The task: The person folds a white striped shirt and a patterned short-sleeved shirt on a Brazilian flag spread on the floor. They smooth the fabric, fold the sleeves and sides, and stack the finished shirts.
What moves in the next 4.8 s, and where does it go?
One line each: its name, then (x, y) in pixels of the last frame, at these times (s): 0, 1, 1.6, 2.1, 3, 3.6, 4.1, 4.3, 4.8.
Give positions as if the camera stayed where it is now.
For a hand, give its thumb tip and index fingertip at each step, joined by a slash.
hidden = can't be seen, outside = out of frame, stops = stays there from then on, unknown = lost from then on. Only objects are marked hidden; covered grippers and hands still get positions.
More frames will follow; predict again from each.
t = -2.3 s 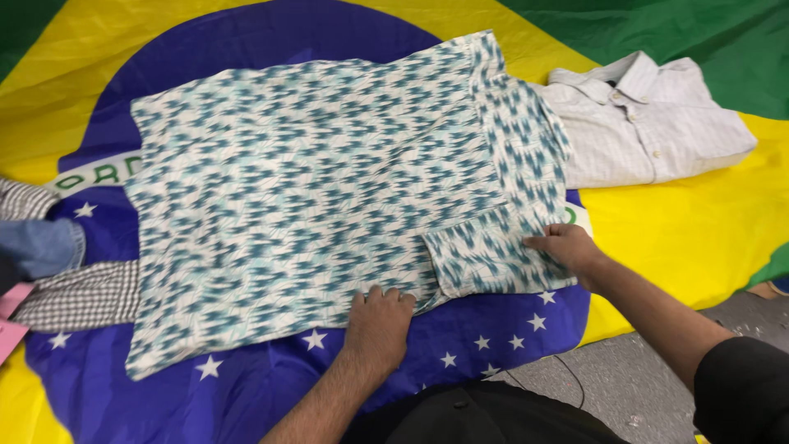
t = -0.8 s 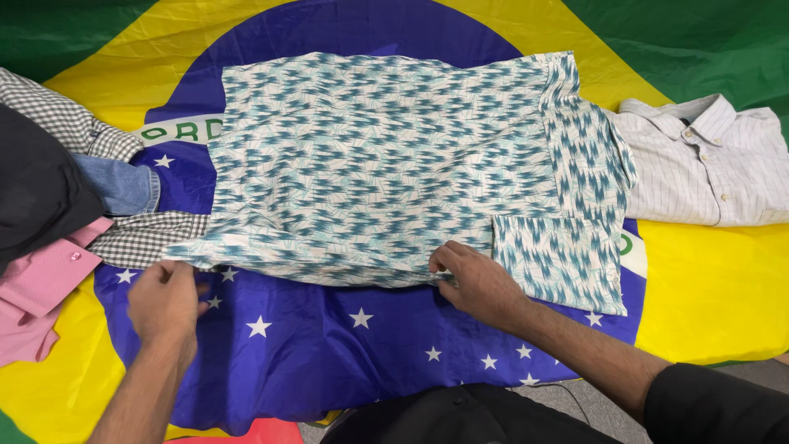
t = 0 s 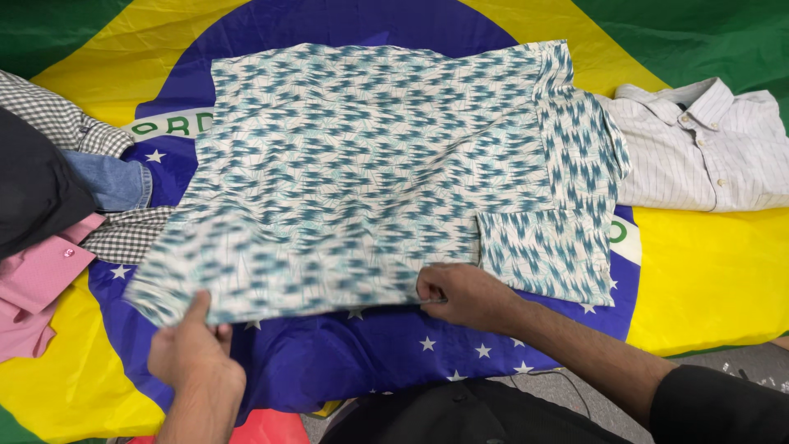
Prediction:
teal and white patterned short-sleeved shirt: (394, 183) (386, 185) (387, 193) (389, 195) (393, 193) (399, 192) (392, 193) (387, 198) (388, 199)
left hand: (204, 294)/(194, 315) (167, 294)/(119, 284) (405, 325)/(416, 317) (355, 319)/(363, 310) (330, 300)/(348, 297) (234, 333)/(253, 327) (217, 349)/(230, 330) (206, 348)/(192, 342) (227, 349)/(237, 354)
right hand: (430, 304)/(434, 301) (535, 268)/(542, 238) (464, 302)/(463, 295) (468, 303)/(468, 296) (461, 313)/(462, 300) (472, 312)/(465, 308) (571, 298)/(565, 319) (605, 287)/(592, 301) (594, 285)/(599, 294)

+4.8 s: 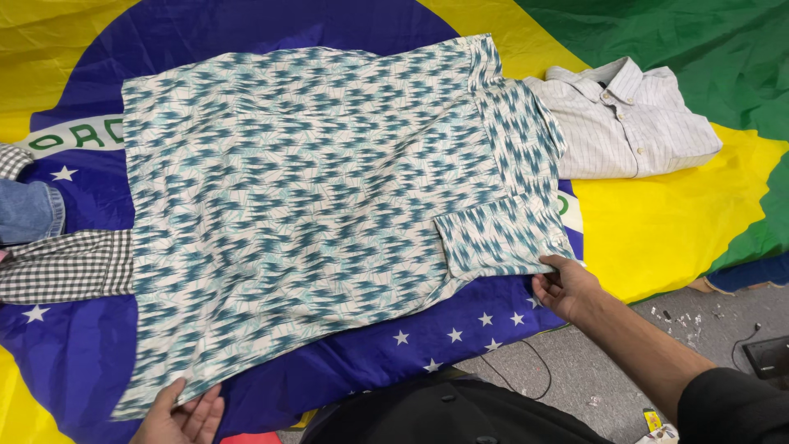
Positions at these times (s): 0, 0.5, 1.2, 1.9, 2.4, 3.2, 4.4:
teal and white patterned short-sleeved shirt: (339, 197) (337, 193) (335, 196) (334, 164) (339, 158) (341, 156) (345, 162)
left hand: (180, 377)/(191, 381) (186, 365)/(194, 375) (190, 367)/(195, 377) (142, 226)/(157, 230) (156, 279)/(112, 272) (148, 285)/(121, 277) (145, 332)/(143, 321)
right hand: (542, 259)/(547, 267) (537, 261)/(540, 272) (539, 264)/(546, 271) (528, 165)/(519, 172) (532, 192)/(539, 184) (543, 201)/(546, 208) (553, 194)/(554, 192)

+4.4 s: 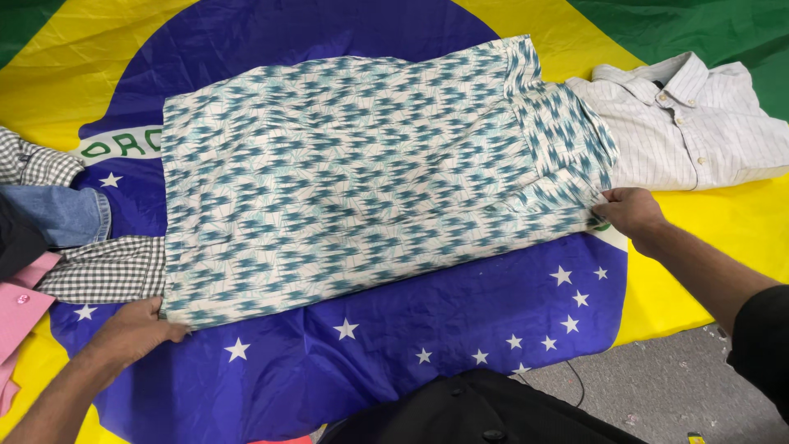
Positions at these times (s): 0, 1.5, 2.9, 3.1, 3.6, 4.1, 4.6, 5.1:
left hand: (187, 328)/(185, 317) (410, 213)/(411, 213) (415, 217)/(422, 218) (413, 218)/(420, 219) (389, 251)/(387, 239) (405, 279)/(394, 239) (323, 269)/(289, 240) (280, 280)/(232, 256)
right hand: (593, 209)/(594, 207) (399, 237)/(400, 231) (375, 243)/(376, 242) (374, 241)/(376, 238) (430, 254)/(436, 209) (433, 273)/(432, 229) (492, 238)/(505, 202) (514, 229)/(538, 198)

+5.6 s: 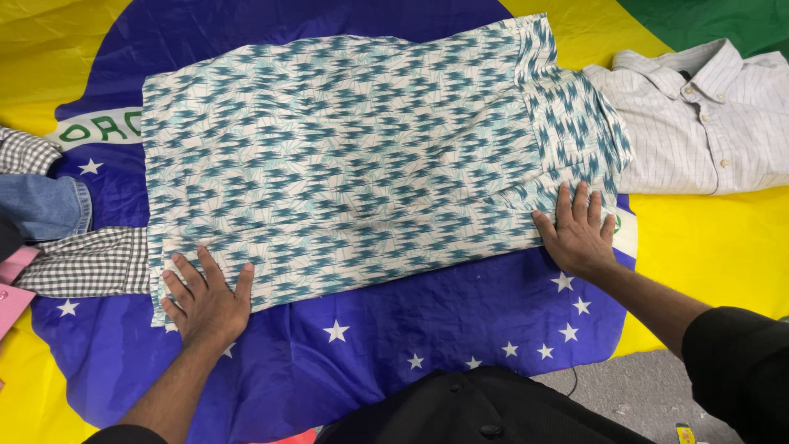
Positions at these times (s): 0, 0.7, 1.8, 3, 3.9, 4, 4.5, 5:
teal and white patterned short-sleeved shirt: (375, 164) (373, 168) (388, 203) (398, 205) (401, 242) (401, 243) (405, 242) (406, 235)
left hand: (248, 267)/(198, 250) (207, 294)/(141, 332) (193, 326)/(177, 336) (267, 87)/(257, 63) (281, 233)/(276, 219) (290, 221)/(285, 210) (353, 225)/(351, 218) (288, 239)/(290, 230)
right hand: (537, 215)/(568, 184) (588, 219)/(615, 223) (612, 246)/(615, 250) (534, 73)/(525, 49) (549, 161)/(553, 154) (541, 147)/(546, 129) (528, 130)/(530, 127) (617, 229)/(597, 229)

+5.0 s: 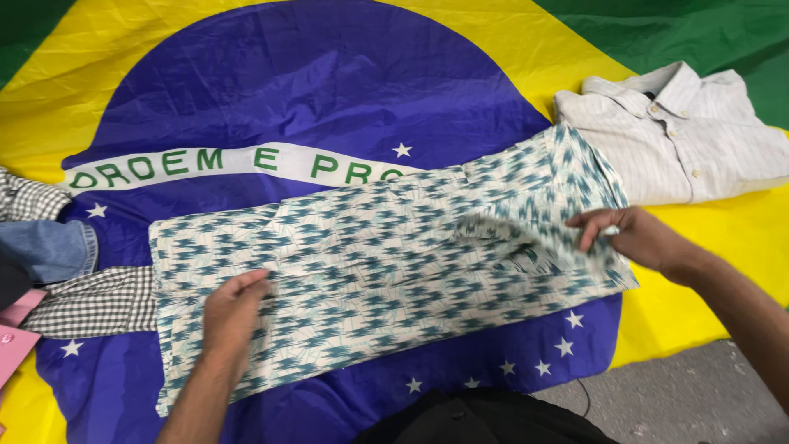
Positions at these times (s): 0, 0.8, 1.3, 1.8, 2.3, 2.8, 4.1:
teal and white patterned short-sleeved shirt: (390, 269) (388, 277) (387, 285) (384, 282) (383, 275) (386, 277) (380, 264)
left hand: (265, 286)/(268, 275) (163, 285)/(166, 295) (159, 236)/(165, 254) (161, 245)/(160, 258) (157, 269)/(135, 270) (363, 259)/(346, 225) (492, 255)/(491, 253)
right hand: (603, 253)/(583, 253) (561, 180)/(564, 187) (553, 150)/(550, 156) (562, 156)/(561, 163) (566, 184)/(573, 188) (428, 231)/(433, 188) (557, 233)/(547, 244)

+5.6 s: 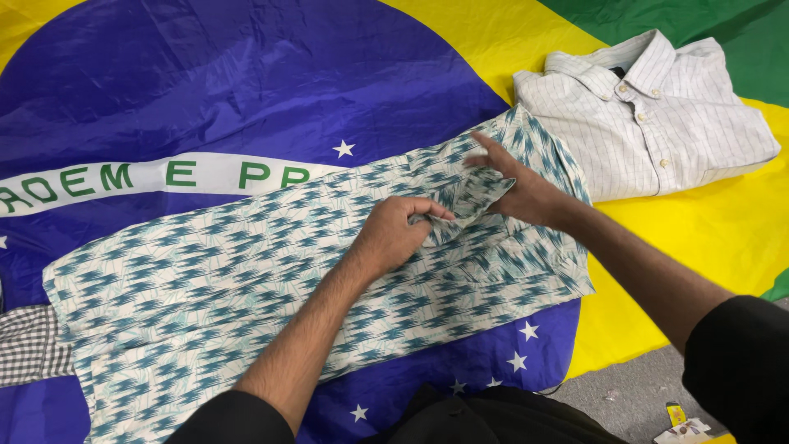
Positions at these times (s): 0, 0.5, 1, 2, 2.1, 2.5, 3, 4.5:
left hand: (427, 228)/(450, 221) (403, 216)/(405, 219) (390, 194)/(394, 202) (420, 246)/(413, 207) (431, 262)/(419, 217) (433, 274)/(418, 228) (411, 303)/(396, 254) (389, 331)/(360, 282)
right hand: (476, 209)/(468, 139) (508, 178)/(525, 198) (501, 153)/(511, 172) (462, 223)/(469, 178) (446, 254)/(455, 199) (452, 258)/(461, 205) (443, 300)/(450, 245) (423, 331)/(426, 270)

